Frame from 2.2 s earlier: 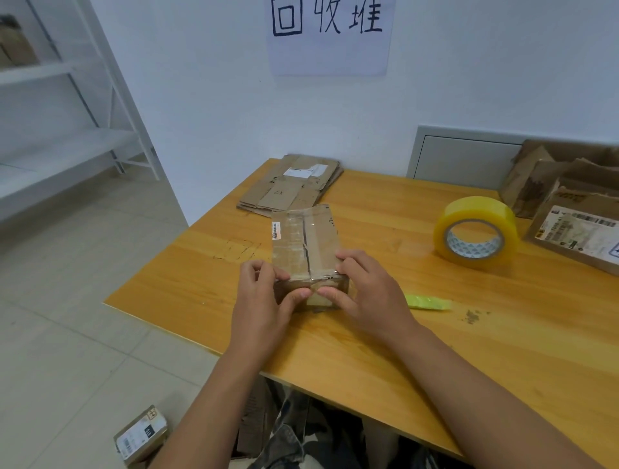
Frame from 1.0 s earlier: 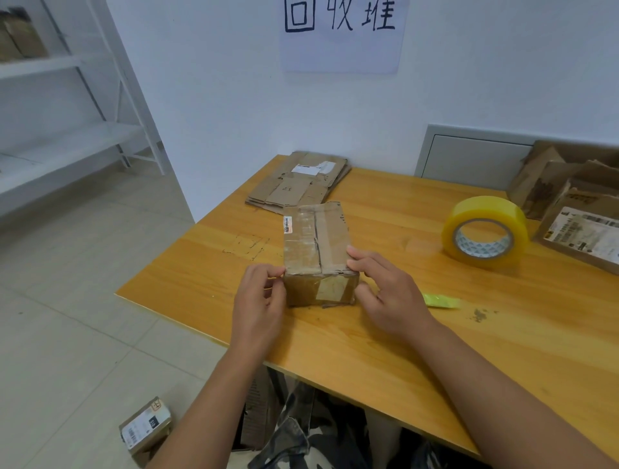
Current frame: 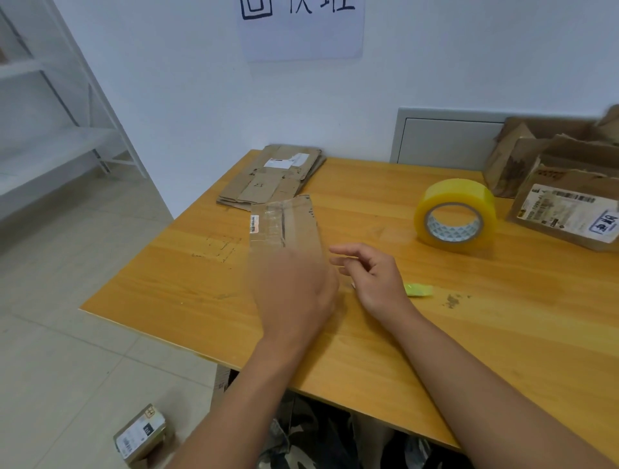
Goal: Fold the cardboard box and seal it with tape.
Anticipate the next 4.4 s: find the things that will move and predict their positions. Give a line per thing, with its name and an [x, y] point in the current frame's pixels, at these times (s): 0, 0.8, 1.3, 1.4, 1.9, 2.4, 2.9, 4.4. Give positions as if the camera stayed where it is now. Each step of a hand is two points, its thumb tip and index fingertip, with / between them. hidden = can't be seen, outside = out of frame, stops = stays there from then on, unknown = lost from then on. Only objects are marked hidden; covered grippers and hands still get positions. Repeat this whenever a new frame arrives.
left hand: [325, 269]/[307, 273] [326, 273]/[309, 272] [288, 281]/[287, 263] [281, 278]/[282, 267] [276, 277]/[279, 268] [260, 251]/[254, 234] [255, 203]/[247, 161] [258, 283]/[265, 258]
right hand: [346, 260]/[331, 248] [339, 266]/[326, 261] [317, 270]/[314, 262] [317, 271]/[315, 262] [308, 271]/[305, 261] [319, 272]/[315, 267] [317, 237]/[339, 188] [308, 271]/[308, 265]

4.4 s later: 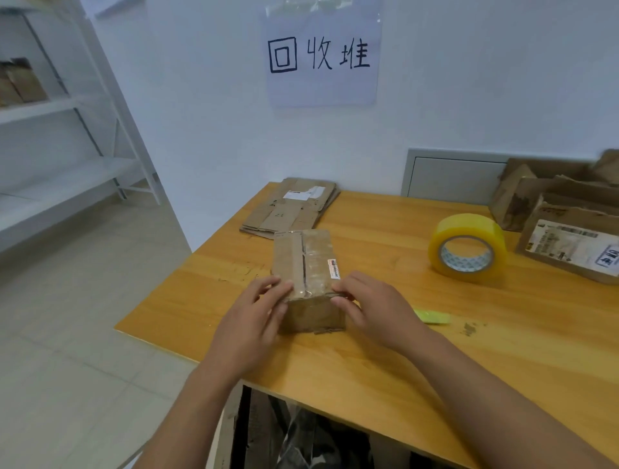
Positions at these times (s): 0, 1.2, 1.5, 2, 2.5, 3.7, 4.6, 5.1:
yellow packing tape roll: [467, 249] [471, 250] [488, 251] [482, 260] [483, 268] [475, 236] [430, 319] [425, 322]
left hand: [288, 307]/[292, 284] [391, 252]/[378, 259] [389, 255]/[382, 251] [408, 255]/[400, 238] [418, 261]/[425, 257] [312, 260]/[343, 255] [279, 333]/[284, 333] [260, 321]/[266, 329]
right hand: [333, 297]/[332, 291] [450, 222]/[461, 218] [468, 230]/[485, 231] [461, 243]/[479, 247] [472, 261]/[498, 269] [484, 216]/[485, 235] [416, 267]/[426, 288] [396, 274]/[419, 286]

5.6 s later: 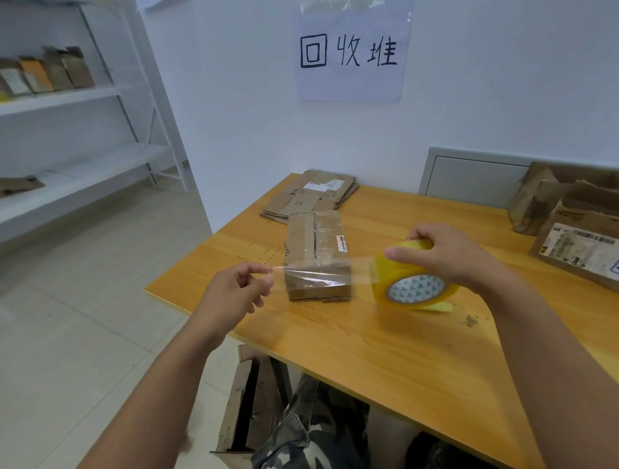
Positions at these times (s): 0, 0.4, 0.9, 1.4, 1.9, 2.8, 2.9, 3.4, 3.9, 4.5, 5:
yellow packing tape roll: [414, 278] [408, 272] [396, 266] [395, 268] [392, 269] [395, 271] [395, 271] [400, 271] [400, 268] [420, 273] [400, 272]
yellow-green utility knife: [426, 307] [426, 307] [426, 307] [426, 307] [426, 307] [426, 307] [426, 307] [426, 307] [426, 307] [426, 307] [485, 270]
left hand: [270, 275]/[273, 268] [268, 264]/[271, 273] [285, 263]/[288, 274] [283, 258]/[282, 258] [282, 258]/[280, 272] [289, 260]/[286, 246] [289, 263]/[305, 249] [345, 291]/[334, 265] [334, 279]/[336, 261] [335, 283]/[343, 257] [334, 285]/[343, 257]
right hand: [384, 250]/[408, 254] [393, 252]/[393, 249] [384, 248]/[397, 257] [365, 241]/[380, 246] [361, 244]/[376, 245] [360, 254]/[376, 249] [359, 255]/[374, 249] [359, 242]/[385, 243] [408, 278]/[411, 246] [428, 274]/[444, 237] [477, 286]/[489, 297]

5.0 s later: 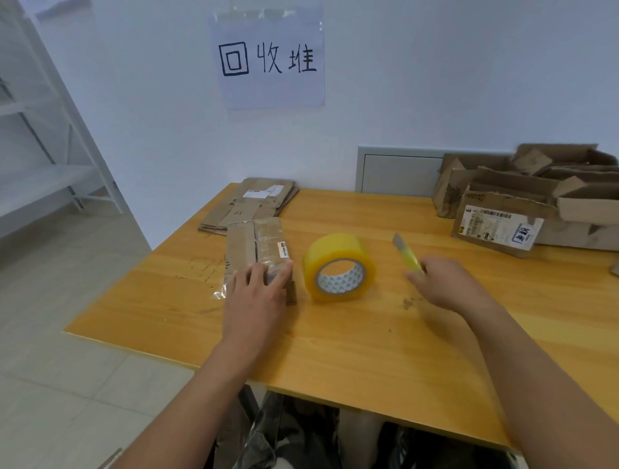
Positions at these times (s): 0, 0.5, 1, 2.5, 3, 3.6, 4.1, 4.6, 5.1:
small brown cardboard box: [259, 261] [258, 261] [260, 260] [259, 256] [261, 254] [259, 246] stops
yellow packing tape roll: [339, 268] [345, 270] [402, 272] [408, 270] stops
yellow-green utility knife: [409, 255] [379, 221] [381, 217] [343, 244] [335, 259] [322, 266] [318, 280] [319, 285] [319, 296]
right hand: [408, 271]/[419, 279] [374, 227]/[377, 225] [381, 225]/[386, 234] [326, 249]/[325, 242] [326, 262]/[320, 257] [333, 256]/[312, 260] [316, 281]/[308, 270] [319, 286]/[311, 271] [321, 295]/[308, 282]

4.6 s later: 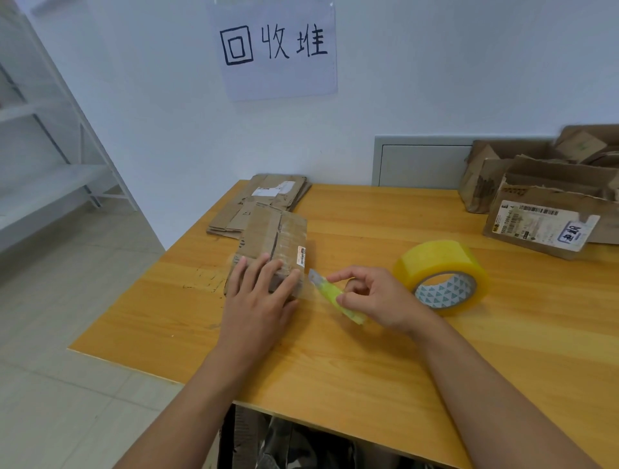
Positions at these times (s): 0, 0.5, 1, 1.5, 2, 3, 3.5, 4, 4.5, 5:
small brown cardboard box: [270, 253] [270, 253] [264, 254] [251, 256] [245, 269] [242, 274] [237, 275] stops
yellow-green utility knife: [337, 297] [336, 310] [339, 330] [343, 330] [325, 382] [334, 361] stops
left hand: [292, 298]/[291, 270] [292, 298]/[292, 271] [289, 299]/[285, 271] [270, 303]/[263, 276] [277, 309]/[263, 281] [246, 317]/[210, 277] [222, 316]/[193, 281] [234, 317]/[227, 278] [200, 302]/[213, 283] [209, 295]/[211, 278]
right hand: [336, 299]/[327, 282] [338, 310]/[324, 294] [342, 329]/[321, 325] [348, 328]/[327, 322] [332, 373]/[302, 374] [268, 320]/[272, 271] [271, 316]/[272, 274] [261, 312]/[255, 273] [269, 283]/[258, 272] [274, 285]/[270, 269]

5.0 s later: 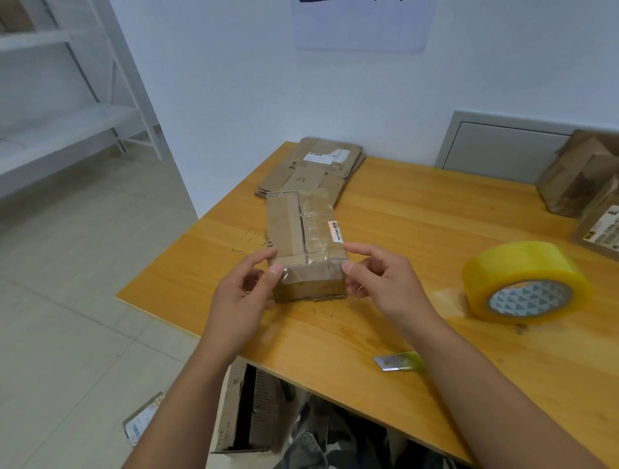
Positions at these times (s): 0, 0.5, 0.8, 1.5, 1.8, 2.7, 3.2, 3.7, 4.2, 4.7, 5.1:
small brown cardboard box: [306, 246] [306, 245] [310, 246] [308, 246] [307, 246] [305, 242] [306, 241] [308, 243] [308, 245] [357, 217] [523, 132]
left hand: [276, 265]/[279, 247] [276, 277]/[273, 247] [275, 280]/[276, 249] [263, 278]/[280, 249] [266, 278]/[282, 249] [314, 267]/[304, 257] [312, 265]/[312, 260] [297, 268]/[301, 254] [284, 267]/[289, 253] [348, 199]/[358, 197] [442, 54]/[407, 58]
right hand: [345, 264]/[341, 245] [348, 266]/[346, 251] [353, 270]/[348, 251] [357, 266]/[336, 250] [357, 262]/[343, 245] [323, 266]/[319, 250] [340, 262]/[328, 248] [353, 260]/[344, 257] [351, 258]/[347, 261] [370, 255]/[380, 184] outside

